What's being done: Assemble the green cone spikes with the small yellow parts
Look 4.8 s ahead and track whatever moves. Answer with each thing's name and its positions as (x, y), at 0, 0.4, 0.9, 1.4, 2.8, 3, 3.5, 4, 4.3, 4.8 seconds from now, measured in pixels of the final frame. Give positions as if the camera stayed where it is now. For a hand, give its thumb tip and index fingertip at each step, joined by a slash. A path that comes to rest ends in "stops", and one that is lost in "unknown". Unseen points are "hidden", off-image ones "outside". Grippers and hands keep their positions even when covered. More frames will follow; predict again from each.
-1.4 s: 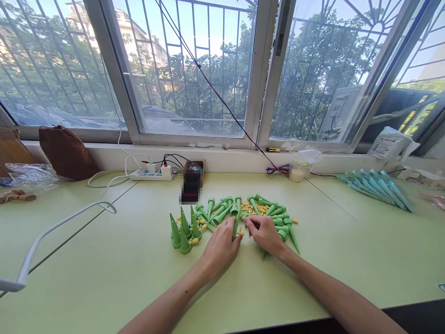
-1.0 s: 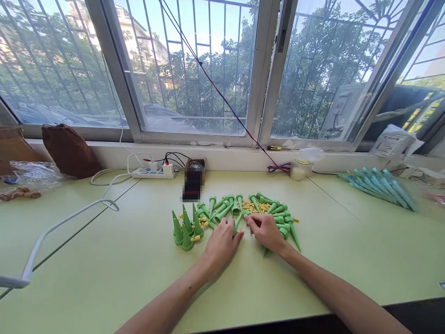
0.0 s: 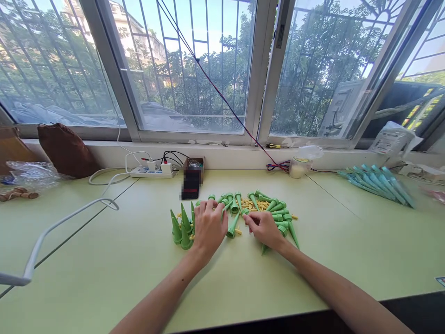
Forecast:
small yellow valve part: (238, 232) (238, 232) (238, 232) (238, 232) hidden (240, 224) (239, 218) stops
left hand: (223, 211)/(225, 211) (221, 205)/(223, 207) (225, 209)/(228, 211) (227, 211)/(229, 213) (237, 228)/(239, 225) (235, 227)/(240, 228) (237, 222)/(240, 217) stops
right hand: (244, 216)/(249, 230) (243, 216)/(249, 231) (250, 213)/(245, 208) (248, 218)/(243, 214) (245, 221)/(241, 224) (246, 222)/(240, 225) (246, 218)/(238, 219) stops

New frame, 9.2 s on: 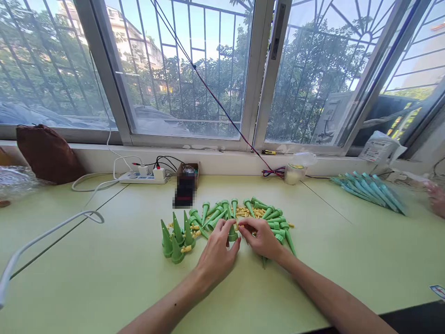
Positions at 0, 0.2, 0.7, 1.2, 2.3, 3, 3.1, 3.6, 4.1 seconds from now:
right hand: (239, 228)/(236, 230) (239, 227)/(238, 228) (239, 226)/(236, 230) (237, 225)/(239, 233) (240, 225)/(235, 228) (239, 224)/(244, 236) (238, 224)/(241, 233) (240, 226)/(238, 227) (240, 224)/(241, 233)

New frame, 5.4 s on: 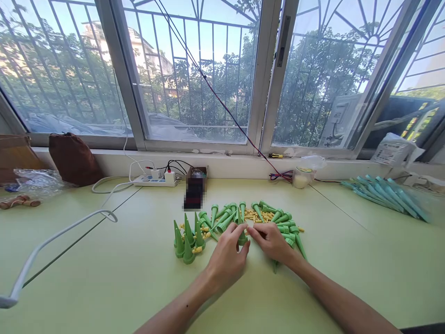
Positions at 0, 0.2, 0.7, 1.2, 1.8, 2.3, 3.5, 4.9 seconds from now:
right hand: (248, 228)/(263, 240) (248, 228)/(263, 240) (247, 233)/(249, 238) (246, 233)/(250, 237) (246, 231)/(248, 233) (247, 231)/(248, 236) (246, 232)/(258, 242) (247, 230)/(257, 242)

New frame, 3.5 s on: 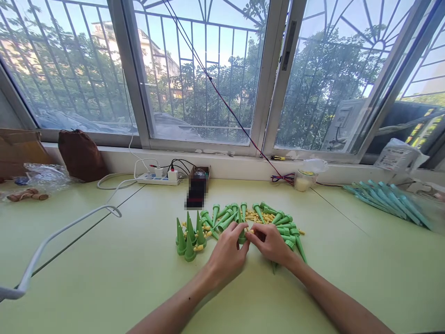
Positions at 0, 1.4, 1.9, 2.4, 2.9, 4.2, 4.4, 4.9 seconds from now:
green cone spike: (243, 238) (242, 237) (242, 238) (242, 237) (243, 236) (240, 228) (241, 229) (233, 222)
left hand: (246, 239)/(252, 226) (247, 239)/(251, 229) (245, 238)/(251, 227) (247, 239)/(251, 229) (248, 239)/(253, 229) (241, 227)/(247, 219) (243, 229)/(246, 220) (237, 234)/(238, 242)
right hand: (247, 232)/(258, 242) (248, 230)/(257, 242) (246, 234)/(246, 237) (247, 231)/(259, 242) (247, 230)/(260, 243) (254, 229)/(259, 245) (253, 235)/(259, 251) (283, 200)/(287, 212)

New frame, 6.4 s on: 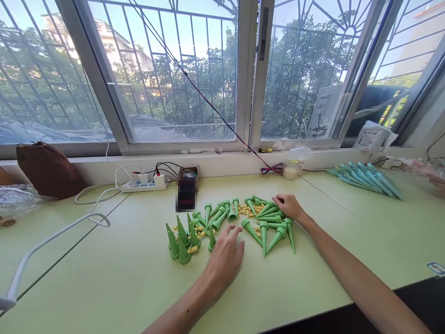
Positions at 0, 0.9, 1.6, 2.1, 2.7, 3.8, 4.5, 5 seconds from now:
green cone spike: (212, 241) (198, 238) stops
left hand: (241, 240)/(245, 233) (227, 234)/(231, 235) (245, 241)/(249, 245) (245, 242)/(250, 244) (247, 243)/(252, 245) (234, 237)/(243, 222) unknown
right hand: (273, 197)/(279, 207) (269, 204)/(263, 203) (268, 206)/(263, 205) (268, 207)/(265, 206) (267, 204)/(266, 205) (250, 211)/(251, 214) (251, 209)/(252, 212) (241, 232)/(240, 228)

